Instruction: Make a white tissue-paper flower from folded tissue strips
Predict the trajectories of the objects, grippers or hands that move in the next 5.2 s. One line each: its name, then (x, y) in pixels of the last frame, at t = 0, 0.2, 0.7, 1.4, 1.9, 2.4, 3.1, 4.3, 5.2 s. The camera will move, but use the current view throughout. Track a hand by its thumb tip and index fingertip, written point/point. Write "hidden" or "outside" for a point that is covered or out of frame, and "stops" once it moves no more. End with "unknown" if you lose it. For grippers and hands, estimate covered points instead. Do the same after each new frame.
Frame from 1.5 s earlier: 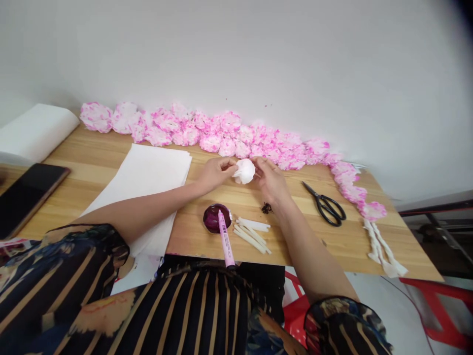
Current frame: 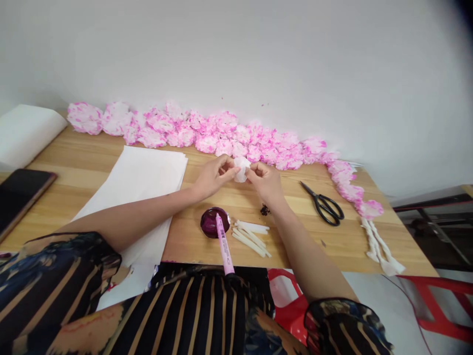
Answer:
left hand: (240, 169)/(232, 171) (241, 176)/(234, 174) (235, 168)/(232, 170) (231, 165)/(230, 166) (232, 168)/(231, 161) (233, 169)/(234, 163) (229, 161)/(228, 157) (237, 168)/(231, 165) (240, 173)/(230, 173)
right hand: (244, 170)/(247, 175) (245, 169)/(247, 177) (244, 168)/(248, 175) (246, 169)/(248, 173) (241, 173)/(242, 176) (246, 167)/(243, 171) (245, 168)/(241, 168) (242, 170)/(239, 170) (247, 162)/(247, 164)

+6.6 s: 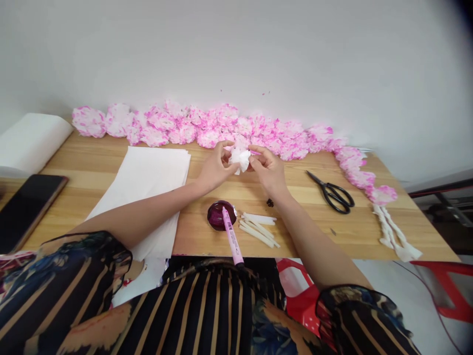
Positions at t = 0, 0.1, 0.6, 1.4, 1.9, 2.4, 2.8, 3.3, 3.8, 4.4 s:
left hand: (239, 165)/(233, 146) (236, 165)/(234, 145) (229, 156)/(229, 137) (235, 157)/(233, 158) (238, 157)/(236, 153) (232, 156)/(230, 157) (237, 160)/(235, 163) (242, 159)/(234, 158) (236, 160)/(233, 163) (241, 161)/(235, 162)
right hand: (249, 158)/(248, 148) (248, 158)/(247, 148) (250, 158)/(250, 145) (246, 162)/(246, 148) (245, 164)/(245, 143) (240, 165)/(244, 148) (245, 160)/(247, 166) (244, 162)/(242, 164) stops

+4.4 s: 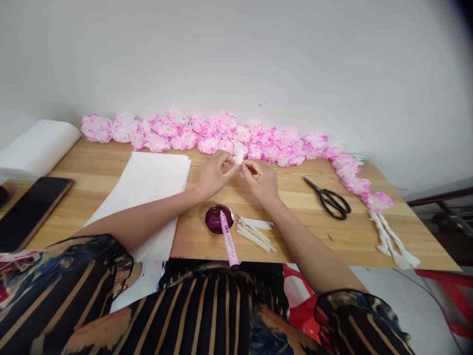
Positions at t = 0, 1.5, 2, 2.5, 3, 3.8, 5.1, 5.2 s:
white tissue-paper flower: (239, 156) (241, 162) (236, 159) (239, 165) (234, 161) (240, 166) stops
left hand: (239, 167)/(233, 168) (236, 169)/(235, 150) stops
right hand: (244, 168)/(239, 169) (247, 160)/(250, 162) (241, 166)/(242, 167) (241, 167)/(243, 168) (243, 165)/(239, 164) (245, 170)/(240, 170) (244, 170)/(236, 166) (244, 170)/(235, 166)

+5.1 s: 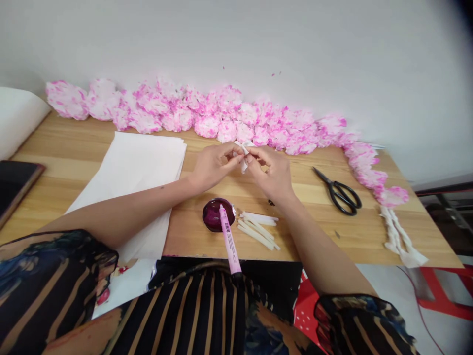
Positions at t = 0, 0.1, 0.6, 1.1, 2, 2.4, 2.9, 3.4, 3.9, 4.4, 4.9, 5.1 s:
left hand: (242, 156)/(242, 159) (242, 156)/(242, 158) (238, 155)/(238, 160) (238, 157)/(240, 160) (241, 153)/(236, 158) (240, 154)/(235, 159) (244, 156)/(237, 159) (237, 148)/(233, 154) (249, 153)/(239, 157) (241, 148)/(236, 153) (248, 151)/(241, 149) (245, 151)/(241, 155)
right hand: (249, 158)/(239, 153) (249, 158)/(238, 152) (245, 159)/(234, 154) (245, 159)/(235, 156) (247, 155)/(242, 160) (254, 148)/(250, 154) (248, 156)/(242, 156) (252, 154)/(249, 154) (253, 152)/(248, 154) (255, 149)/(252, 150) (253, 153)/(248, 154) (253, 154)/(248, 155)

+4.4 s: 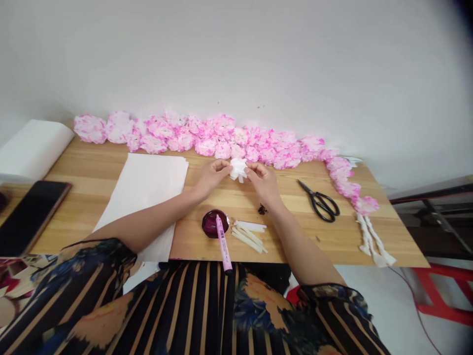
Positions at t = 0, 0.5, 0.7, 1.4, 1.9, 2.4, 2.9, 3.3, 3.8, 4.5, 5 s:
left hand: (233, 167)/(230, 171) (239, 171)/(234, 168) (237, 170)/(234, 173) (238, 171)/(235, 167) (234, 170)/(234, 171) (235, 168)/(233, 171) (236, 169)/(235, 173) (237, 169)/(234, 168) (235, 171)/(235, 173) (237, 171)/(235, 166) (231, 167)/(230, 161)

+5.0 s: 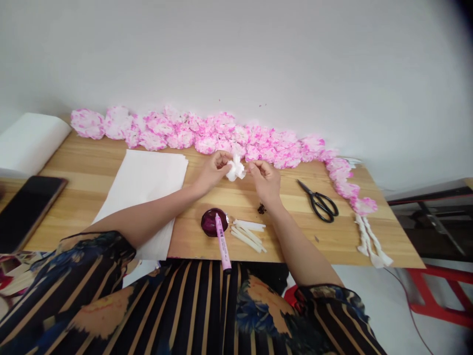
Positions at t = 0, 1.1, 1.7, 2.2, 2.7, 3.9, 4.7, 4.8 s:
green plastic bottle: hidden hidden hidden outside outside (338, 347) (344, 347) (339, 341)
right hand: (251, 164)/(247, 165) (248, 177)/(248, 172) (273, 266)/(267, 263) (280, 251)/(273, 255) (389, 313)/(402, 316) (343, 328)/(340, 325) (347, 349)/(343, 323) (346, 352)/(338, 322)

